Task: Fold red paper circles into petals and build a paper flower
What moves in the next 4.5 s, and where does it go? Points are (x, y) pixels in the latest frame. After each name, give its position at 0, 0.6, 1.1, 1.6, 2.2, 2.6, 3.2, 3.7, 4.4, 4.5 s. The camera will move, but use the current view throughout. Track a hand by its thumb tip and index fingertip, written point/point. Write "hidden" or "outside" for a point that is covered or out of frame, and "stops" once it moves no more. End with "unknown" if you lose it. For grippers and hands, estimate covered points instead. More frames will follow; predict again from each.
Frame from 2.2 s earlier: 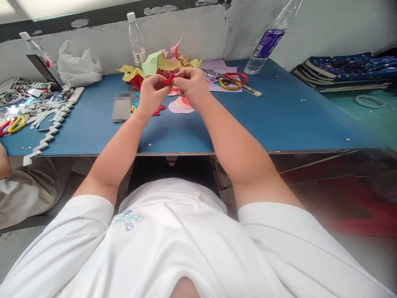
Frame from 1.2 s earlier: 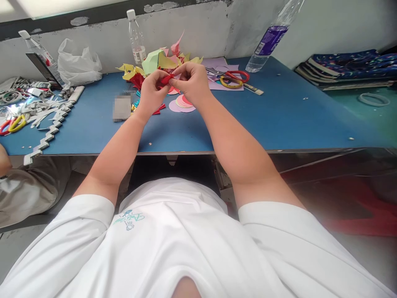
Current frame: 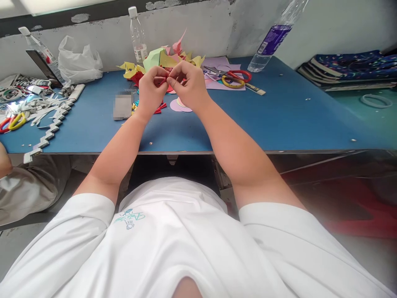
thin wooden toothpick: (163, 78) hidden hidden (183, 63) (189, 57) (193, 57) (187, 62) (181, 73) (171, 89) (172, 89)
left hand: (171, 80)/(166, 81) (172, 81)/(168, 76) (174, 73)/(168, 73) (170, 73)/(163, 72) (168, 75)/(159, 71) (171, 76)/(165, 72) (170, 76)/(160, 74) (175, 83)/(171, 72) (173, 85)/(166, 75) (174, 85)/(168, 76)
right hand: (162, 80)/(172, 80) (171, 80)/(176, 74) (170, 74)/(177, 73) (167, 65)/(180, 66) (174, 54)/(182, 65) (174, 56)/(186, 66) (170, 68)/(180, 70) (166, 72)/(176, 72) stops

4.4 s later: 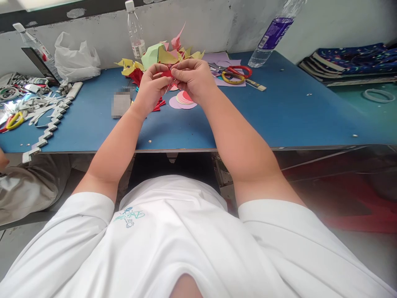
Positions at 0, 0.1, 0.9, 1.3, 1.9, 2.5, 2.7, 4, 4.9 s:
thin wooden toothpick: (169, 86) (170, 85) (175, 59) (171, 85) hidden hidden hidden hidden hidden
left hand: (172, 81)/(164, 72) (172, 82)/(166, 72) (170, 82)/(165, 71) (173, 80)/(168, 74) (175, 79)/(168, 77) (176, 81)/(170, 82) (178, 80)/(170, 83) (176, 80)/(172, 84) (178, 76)/(170, 80)
right hand: (164, 70)/(174, 71) (164, 70)/(174, 71) (165, 79)/(170, 72) (168, 83)/(172, 76) (173, 80)/(173, 78) (174, 78)/(175, 76) (174, 78)/(176, 76) (171, 79)/(177, 78) (165, 74)/(179, 73)

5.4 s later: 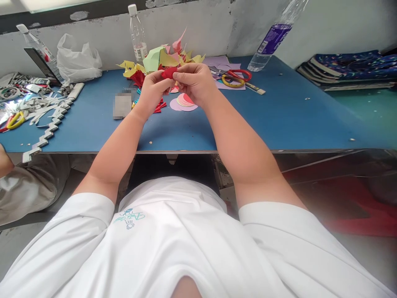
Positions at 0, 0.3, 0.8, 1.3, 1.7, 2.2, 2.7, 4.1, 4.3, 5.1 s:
thin wooden toothpick: hidden hidden (188, 61) (185, 64) (184, 63) (184, 63) (184, 60) (169, 86) hidden hidden
left hand: (181, 78)/(168, 86) (180, 80)/(169, 85) (176, 78)/(172, 81) (174, 76)/(163, 81) (172, 79)/(166, 86) (173, 79)/(168, 85) (177, 76)/(171, 81) (176, 74)/(169, 81) (174, 75)/(169, 81) (174, 77)/(168, 84)

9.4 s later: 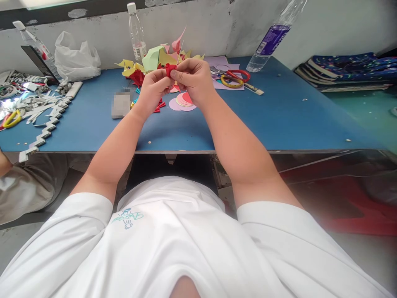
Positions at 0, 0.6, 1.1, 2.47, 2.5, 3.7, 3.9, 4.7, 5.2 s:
left hand: (178, 77)/(170, 83) (178, 78)/(169, 85) (180, 76)/(168, 84) (180, 78)/(168, 79) (179, 78)/(168, 79) (175, 72)/(171, 77) (173, 75)/(170, 78) (170, 78)/(166, 77) (170, 80)/(167, 77)
right hand: (164, 70)/(176, 76) (163, 70)/(173, 75) (163, 72)/(175, 75) (161, 65)/(175, 72) (162, 64)/(176, 72) (160, 83)/(172, 81) (164, 86)/(171, 82) (163, 82)/(174, 81) (160, 80)/(174, 81)

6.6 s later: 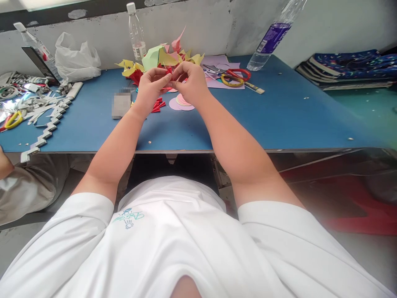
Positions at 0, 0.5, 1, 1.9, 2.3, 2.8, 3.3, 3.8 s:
red paper petal piece: (170, 72) (160, 64) (170, 71) (172, 74) (170, 74) (170, 76) (172, 75) (173, 76)
left hand: (172, 72)/(166, 76) (165, 65)/(158, 70) (167, 76)/(170, 71) (168, 80)/(166, 78) (172, 79)/(167, 78) (175, 78)/(166, 80) (176, 71)/(166, 79) (174, 72)/(166, 78)
right hand: (160, 83)/(174, 82) (164, 106)/(172, 98) (160, 77)/(171, 75) (165, 79)/(170, 80) (159, 82)/(168, 83) (160, 85)/(168, 81) (159, 81)/(170, 77) (162, 83)/(174, 79)

